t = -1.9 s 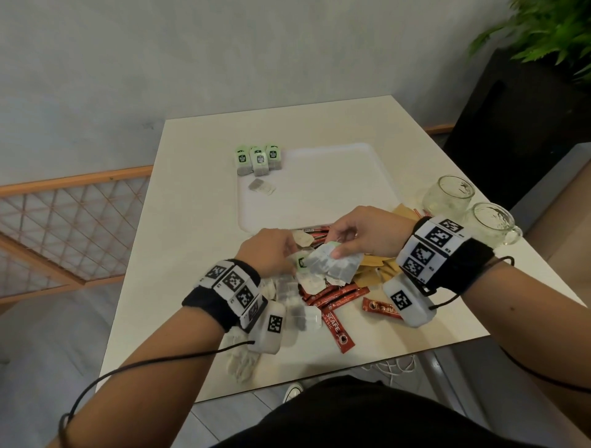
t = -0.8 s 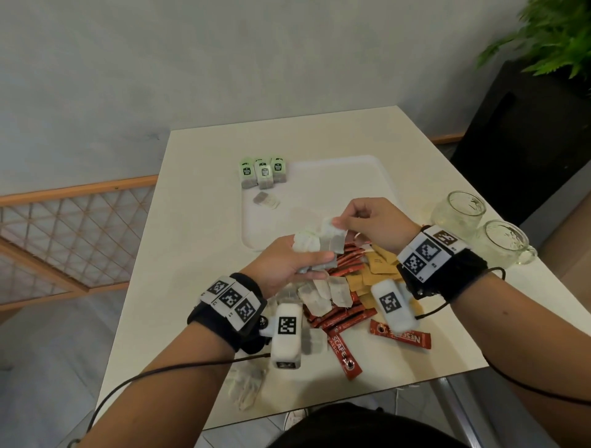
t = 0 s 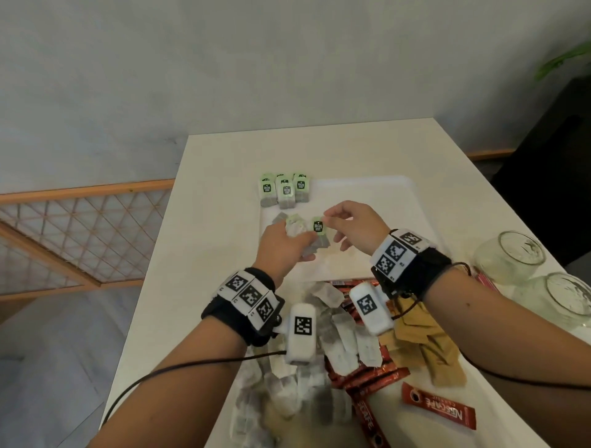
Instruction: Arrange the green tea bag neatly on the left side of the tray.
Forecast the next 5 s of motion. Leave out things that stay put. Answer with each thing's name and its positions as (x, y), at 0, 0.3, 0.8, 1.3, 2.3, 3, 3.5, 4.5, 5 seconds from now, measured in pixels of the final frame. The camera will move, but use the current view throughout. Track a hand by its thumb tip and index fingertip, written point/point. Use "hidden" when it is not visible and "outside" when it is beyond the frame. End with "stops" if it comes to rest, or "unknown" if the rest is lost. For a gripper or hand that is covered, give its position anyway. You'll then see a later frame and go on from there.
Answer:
green-tagged tea bag: (319, 232) (311, 218) (304, 195) (303, 192) (303, 192) (303, 192) (303, 192) (303, 192) hidden
green-tagged tea bag: (280, 219) (280, 219) (280, 219) (300, 216) (269, 198) stops
green-tagged tea bag: hidden hidden hidden hidden hidden (291, 211) (317, 203) (307, 213) (304, 199)
bunch of tea bags: (296, 227) (276, 211) (273, 207) (271, 205) (256, 216) (294, 225) (299, 230) (286, 209) (277, 216)
left hand: (313, 235)/(310, 231) (287, 217)/(287, 213) (287, 218)/(267, 215) (290, 218)/(282, 221) (260, 216)/(266, 217) (305, 224)/(308, 223) (301, 236)/(306, 237) (303, 211)/(302, 213) (282, 215)/(285, 216)
right hand: (325, 218)/(326, 218) (317, 212)/(317, 214) (310, 189)/(314, 189) (317, 221)/(304, 204) (270, 194)/(272, 191) (289, 200)/(288, 201) (325, 185)/(325, 191) (309, 208)/(313, 207) (309, 194)/(314, 194)

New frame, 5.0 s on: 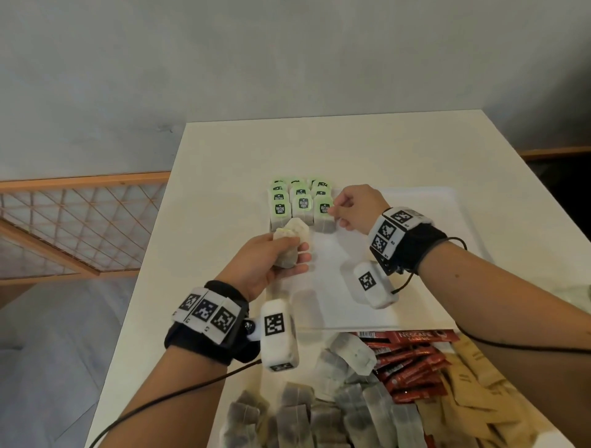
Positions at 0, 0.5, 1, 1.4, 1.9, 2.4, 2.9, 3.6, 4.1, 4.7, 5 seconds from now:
green-tagged tea bag: hidden (318, 229) (340, 234) (329, 238) (321, 235) (304, 216) stops
green-tagged tea bag: hidden hidden hidden hidden hidden hidden hidden (341, 252) (321, 249) (281, 223) (281, 218)
green-tagged tea bag: hidden hidden hidden hidden hidden hidden (299, 235) (313, 241) (293, 240) (256, 230) (266, 230)
bunch of tea bags: (291, 240) (303, 244) (310, 241) (307, 239) (270, 244) (265, 237) (302, 240) hidden hidden hidden hidden
left hand: (297, 240)/(301, 239) (322, 242)/(322, 240) (331, 244)/(324, 235) (326, 245)/(322, 251) (279, 239)/(283, 236) (273, 243)/(281, 230) (321, 248)/(320, 234) (338, 241)/(337, 239) (311, 240)/(315, 238) (249, 232)/(260, 239) (261, 229)/(261, 218)
right hand: (330, 208)/(336, 209) (319, 216)/(325, 224) (347, 218)/(355, 232) (344, 207)/(347, 226) (326, 224)/(328, 227) (309, 203)/(308, 207) (302, 238)/(310, 239) (335, 228)/(342, 239) (321, 228)/(322, 234) (291, 206)/(288, 213) (281, 200)/(286, 204)

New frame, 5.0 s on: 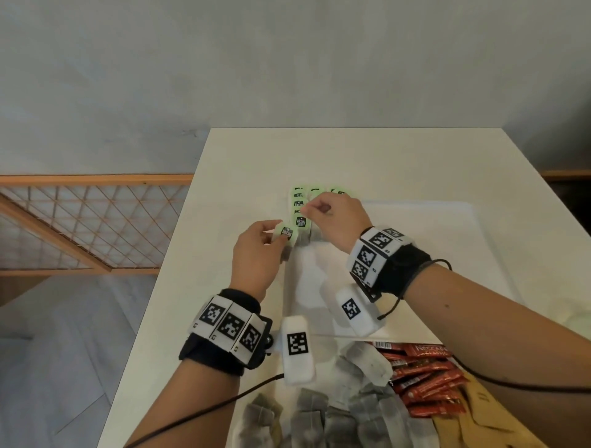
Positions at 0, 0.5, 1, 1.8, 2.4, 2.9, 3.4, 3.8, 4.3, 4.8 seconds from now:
green-tagged tea bag: (286, 235) (342, 247) (344, 235) (344, 228) stops
green-tagged tea bag: hidden hidden hidden hidden hidden hidden hidden hidden (427, 368) (410, 325)
green-tagged tea bag: hidden hidden hidden hidden hidden (439, 388) (440, 388) (434, 376) hidden hidden
green-tagged tea bag: hidden hidden hidden hidden (328, 395) (395, 363) (375, 324) (417, 349) (379, 317) (387, 306)
left hand: (282, 234)/(283, 223) (313, 241)/(313, 233) (305, 246)/(305, 238) (322, 422)/(326, 366) (330, 398)/(324, 380) (404, 365)/(399, 346) (375, 326)/(361, 333) (452, 378)/(436, 365) (395, 326)/(379, 326) (409, 315)/(387, 338)
right hand: (303, 206)/(307, 211) (346, 235)/(350, 238) (348, 223)/(351, 225) (377, 380)/(374, 364) (403, 421)/(401, 395) (445, 389)/(460, 404) (454, 385)/(456, 372) (436, 357)/(434, 336) (433, 329)/(432, 325) (415, 302)/(401, 304)

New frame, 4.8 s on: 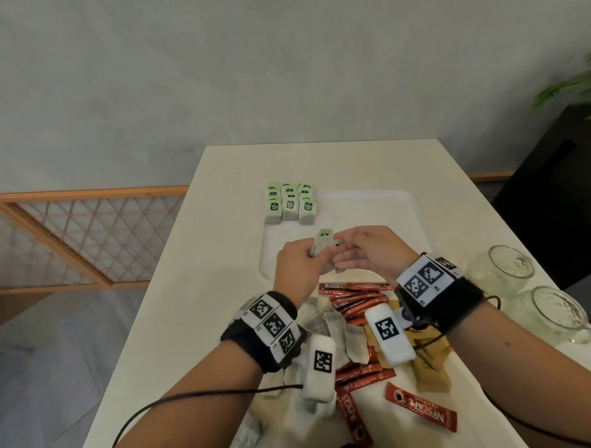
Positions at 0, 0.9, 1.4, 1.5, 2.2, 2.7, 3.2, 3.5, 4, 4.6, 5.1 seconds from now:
green-tagged tea bag: (336, 249) (290, 215) (286, 208) (286, 208) (286, 208) (286, 208) (286, 208) (286, 208) (286, 208) hidden hidden
green-tagged tea bag: hidden hidden (273, 226) (279, 225) (291, 228) (286, 244) (272, 220) stops
green-tagged tea bag: (323, 241) (253, 220) (265, 218) (269, 217) (284, 231) (266, 230) (247, 227) (261, 223) (307, 235) (289, 218) (289, 219)
left hand: (337, 245)/(325, 265) (256, 225)/(263, 222) (270, 228)/(277, 226) (277, 228)/(283, 225) (300, 230)/(299, 228) (274, 229)/(276, 235) (250, 232)/(254, 233) (259, 223)/(266, 231) (274, 232)/(269, 227) (274, 223)/(272, 221) (298, 287)/(293, 275)
right hand: (342, 238)/(334, 241) (293, 205)/(293, 206) (283, 206)/(284, 207) (280, 214)/(284, 214) (294, 209)/(303, 227) (290, 232)/(292, 235) (279, 209)/(277, 214) (272, 203)/(274, 204) (308, 225)/(310, 228) (291, 209)/(290, 206) (307, 285)/(306, 275)

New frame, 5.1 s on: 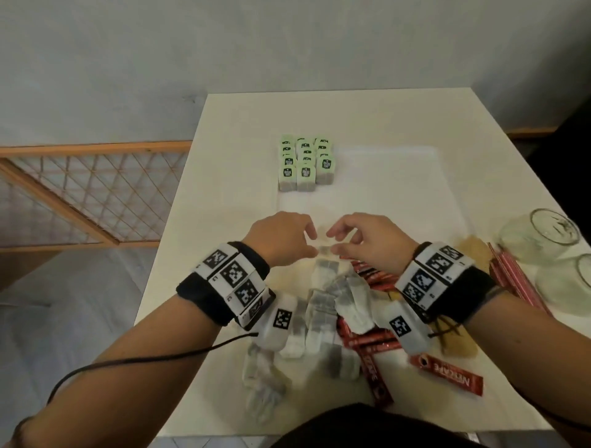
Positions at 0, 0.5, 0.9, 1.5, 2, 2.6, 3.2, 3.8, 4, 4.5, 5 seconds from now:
green-tagged tea bag: hidden hidden hidden (391, 261) (391, 256) (367, 228) (347, 207) (326, 181) (324, 179) (324, 174) (324, 174)
green-tagged tea bag: hidden (327, 301) (335, 285) (372, 277) (369, 250) (346, 212) (324, 190) (288, 194) (290, 193) (303, 198) (322, 197)
left hand: (320, 250)/(314, 237) (332, 328)/(326, 288) (338, 301)/(329, 272) (401, 285)/(391, 278) (390, 260)/(396, 258) (356, 222)/(355, 232) (345, 200)/(345, 204) (296, 189)/(302, 194) (292, 191)/(301, 195) (321, 199)/(324, 199) (339, 193)/(337, 205)
right hand: (330, 249)/(328, 237) (354, 284)/(354, 272) (371, 287)/(371, 272) (396, 260)/(390, 260) (394, 247)/(404, 250) (360, 202)/(361, 220) (350, 195)/(349, 196) (330, 168)/(331, 169) (328, 165)/(330, 165) (327, 185)/(330, 187) (338, 180)/(346, 189)

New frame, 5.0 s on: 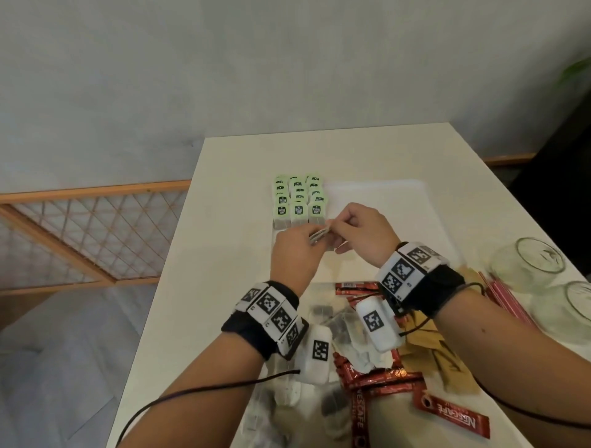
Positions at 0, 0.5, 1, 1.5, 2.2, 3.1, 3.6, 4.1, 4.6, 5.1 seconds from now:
green-tagged tea bag: (319, 236) (316, 246) (282, 220) (280, 214) (280, 214) (280, 214) (280, 214) (280, 214) (280, 214) hidden
green-tagged tea bag: hidden hidden hidden (293, 228) (315, 244) (300, 221) (300, 212) stops
green-tagged tea bag: (314, 237) (294, 246) (251, 227) (282, 229) hidden (269, 228) (297, 233) (323, 222) (324, 236) (324, 228)
left hand: (330, 233)/(329, 245) (299, 244)/(303, 247) (253, 219)/(262, 222) (296, 226)/(298, 228) (325, 241)/(330, 253) (266, 222)/(279, 223) (296, 233)/(294, 217) (321, 230)/(312, 213) (321, 228)/(323, 231) (296, 225)/(296, 218)
right hand: (329, 221)/(337, 229) (319, 234)/(320, 237) (284, 210)/(286, 211) (298, 220)/(300, 220) (328, 230)/(334, 238) (306, 213)/(309, 213) (308, 218)/(309, 220) (336, 213)/(340, 218) (330, 223)/(335, 223) (333, 219)/(332, 220)

